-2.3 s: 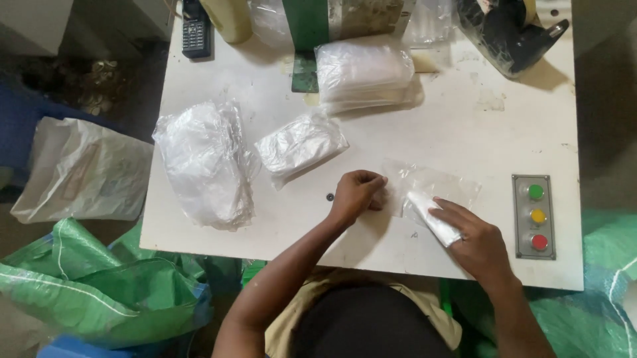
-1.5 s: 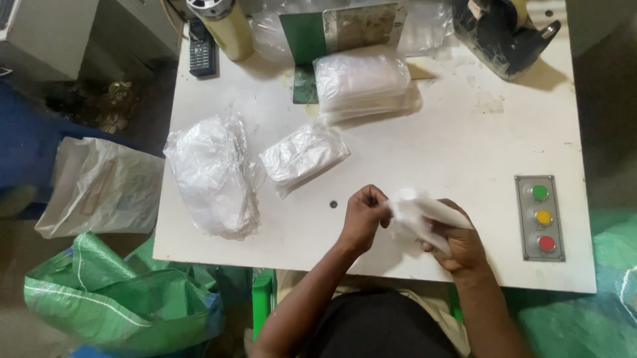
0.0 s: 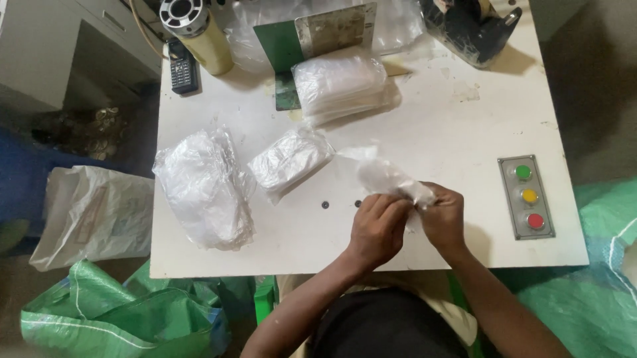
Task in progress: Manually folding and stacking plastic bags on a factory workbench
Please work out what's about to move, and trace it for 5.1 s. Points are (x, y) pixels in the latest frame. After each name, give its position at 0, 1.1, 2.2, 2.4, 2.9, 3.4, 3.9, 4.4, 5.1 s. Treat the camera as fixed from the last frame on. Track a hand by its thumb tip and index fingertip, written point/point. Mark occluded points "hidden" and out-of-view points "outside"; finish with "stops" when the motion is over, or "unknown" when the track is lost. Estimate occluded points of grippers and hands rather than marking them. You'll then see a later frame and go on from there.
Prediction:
folded bundle of clear plastic bags: (396, 183) (387, 194) (394, 179) (404, 182) (391, 229) (391, 258) (364, 226) (317, 192) (357, 189)
left hand: (406, 206)/(413, 207) (403, 196)/(388, 159) (421, 215)/(421, 199) (412, 199)/(416, 197) (375, 209)/(370, 195) (379, 235)/(375, 235) (359, 217)/(354, 217) (314, 200)/(312, 201) (373, 200)/(373, 202)
right hand: (409, 198)/(410, 194) (455, 155)/(440, 147) (446, 126)/(429, 117) (449, 181)/(456, 142) (393, 214)/(394, 197) (393, 236)/(397, 235) (449, 136)/(445, 134) outside (374, 192)/(382, 202)

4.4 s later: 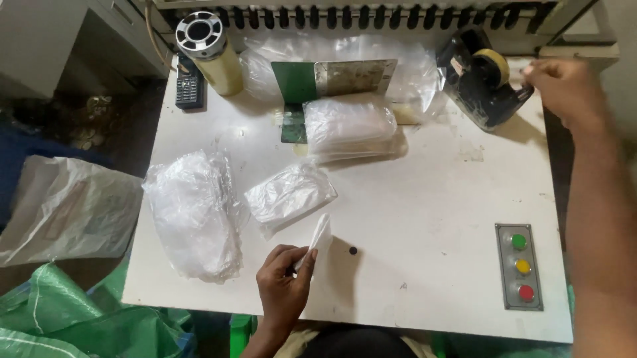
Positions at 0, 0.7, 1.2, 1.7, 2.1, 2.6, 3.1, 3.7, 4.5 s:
folded bundle of clear plastic bags: (317, 244) (356, 238) (390, 277) hidden hidden hidden hidden hidden hidden
folded bundle of clear plastic bags: (291, 197) (291, 197) (291, 197) (303, 195) (369, 283) (364, 302) (366, 310) (299, 238) (341, 199)
left hand: (313, 252)/(310, 252) (371, 254)/(371, 255) (382, 269)/(380, 269) (302, 211)/(302, 209) (348, 274)/(346, 253) (354, 272)/(355, 266) (356, 290)/(352, 269) (294, 252)/(292, 247) (357, 224)/(358, 226)
right hand: (527, 68)/(528, 74) (373, 244)/(378, 253) (380, 291)/(381, 268) unknown

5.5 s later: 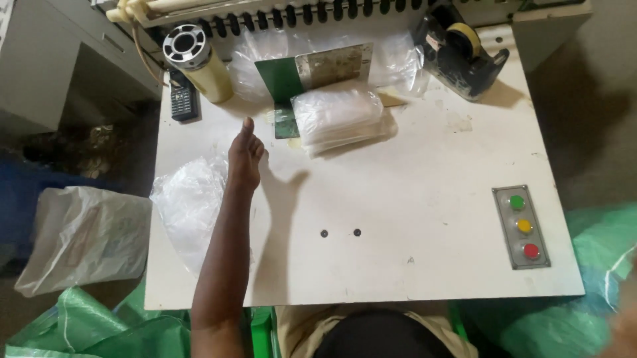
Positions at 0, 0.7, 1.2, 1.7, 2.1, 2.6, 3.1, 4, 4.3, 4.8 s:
stack of clear plastic bags: hidden (258, 63) (252, 176) (360, 243) (367, 171) (351, 219) (358, 211) (372, 244) (371, 254) (406, 245)
stack of clear plastic bags: hidden (368, 61) (435, 148) (439, 152) stops
left hand: (248, 121)/(251, 134) (262, 77)/(255, 87) (260, 197)/(248, 174) (321, 238)/(324, 234) (344, 211)/(336, 200) (330, 233)/(325, 217) (309, 228)/(299, 221) (208, 247)/(200, 249) (193, 249)/(194, 249) (327, 226)/(356, 233)
right hand: (596, 228)/(594, 202) (376, 73)/(387, 64) (426, 206)/(424, 155) (388, 235)/(382, 222) (371, 203)/(370, 200) (372, 254)/(385, 205) (357, 236)/(353, 215) (372, 248)/(369, 241) (370, 266)/(366, 241) (409, 257)/(402, 237)

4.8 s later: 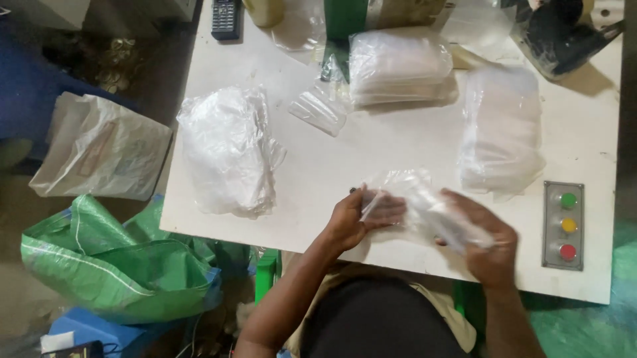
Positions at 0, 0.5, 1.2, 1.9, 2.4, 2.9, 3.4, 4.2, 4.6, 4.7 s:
stack of clear plastic bags: (450, 219) (448, 214) (465, 219) (422, 202) (400, 174) (372, 171) (356, 165) (331, 167) stops
small clear plastic bag: (318, 110) (318, 110) (318, 110) (318, 110) (318, 110) (318, 110) (318, 110) (330, 114) (398, 156) (416, 158)
single clear plastic bag: (393, 197) (389, 189) (400, 189) (395, 171) hidden hidden hidden hidden hidden hidden
left hand: (365, 184)/(393, 197) (380, 191)/(376, 188) (388, 196)/(371, 189) (385, 199)/(403, 186) (418, 209)/(419, 208) (397, 217)/(400, 212) (343, 160)/(342, 135) (321, 124)/(317, 121) (394, 182)/(392, 181) (409, 191)/(407, 193)
right hand: (450, 230)/(448, 210) (444, 231)/(445, 214) (475, 229)/(478, 212) (428, 206)/(421, 185) (414, 188)/(418, 186) (397, 176)/(385, 179) (396, 142)/(392, 117) (510, 82)/(517, 64) (446, 128)/(441, 119) (426, 182)/(419, 175)

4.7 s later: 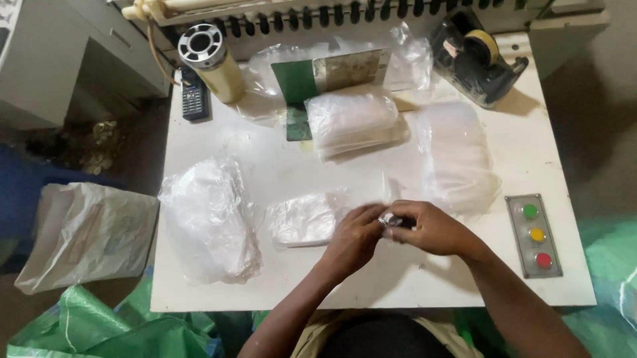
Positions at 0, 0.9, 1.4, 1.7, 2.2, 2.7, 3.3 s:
stack of clear plastic bags: (454, 159) (433, 210) (449, 219) (408, 218) (406, 219) (393, 242) (407, 245)
small clear plastic bag: (383, 199) (362, 209) hidden hidden hidden hidden hidden
left hand: (384, 230)/(382, 232) (360, 204)/(352, 203) (423, 212)/(416, 201) (395, 240)/(394, 242) (383, 210)/(361, 196) (386, 242)/(373, 222) (193, 251)/(192, 253)
right hand: (396, 220)/(389, 214) (430, 210)/(431, 183) (435, 219)/(438, 200) (432, 242)/(427, 229) (404, 232)/(404, 216) (384, 248)/(391, 229) (411, 245)/(409, 229)

